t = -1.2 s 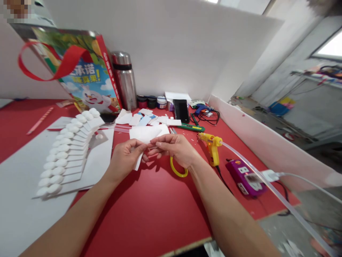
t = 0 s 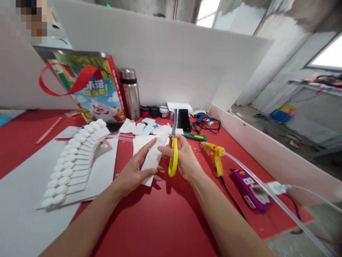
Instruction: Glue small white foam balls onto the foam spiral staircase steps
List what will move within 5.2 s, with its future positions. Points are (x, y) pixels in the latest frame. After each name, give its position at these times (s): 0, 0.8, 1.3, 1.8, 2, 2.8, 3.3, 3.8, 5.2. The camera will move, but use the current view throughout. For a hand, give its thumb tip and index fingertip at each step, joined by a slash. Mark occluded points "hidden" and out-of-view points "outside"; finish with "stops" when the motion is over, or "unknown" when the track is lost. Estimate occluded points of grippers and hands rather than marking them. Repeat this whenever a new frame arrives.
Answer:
yellow-handled scissors: (174, 144) (186, 142) (178, 162) (176, 162) (176, 162) (176, 161) (176, 161) (188, 143) (189, 139)
folded white paper: (155, 157) (149, 148) (142, 147) (146, 151) (147, 151) (146, 152) (143, 158) (135, 150) (181, 221)
left hand: (161, 169)/(154, 138) (152, 150)/(151, 155) (145, 146)/(145, 150) (150, 149)/(150, 152) (151, 149)/(151, 152) (151, 150)/(151, 152) (151, 150)/(151, 153) (139, 145)/(140, 146) (145, 152)/(147, 147)
right hand: (160, 147)/(171, 136) (174, 141)/(177, 142) (172, 179)/(170, 163) (169, 175)/(167, 162) (168, 174)/(166, 162) (167, 173)/(168, 164) (167, 175)/(169, 165) (179, 144)/(176, 146) (179, 134)/(184, 143)

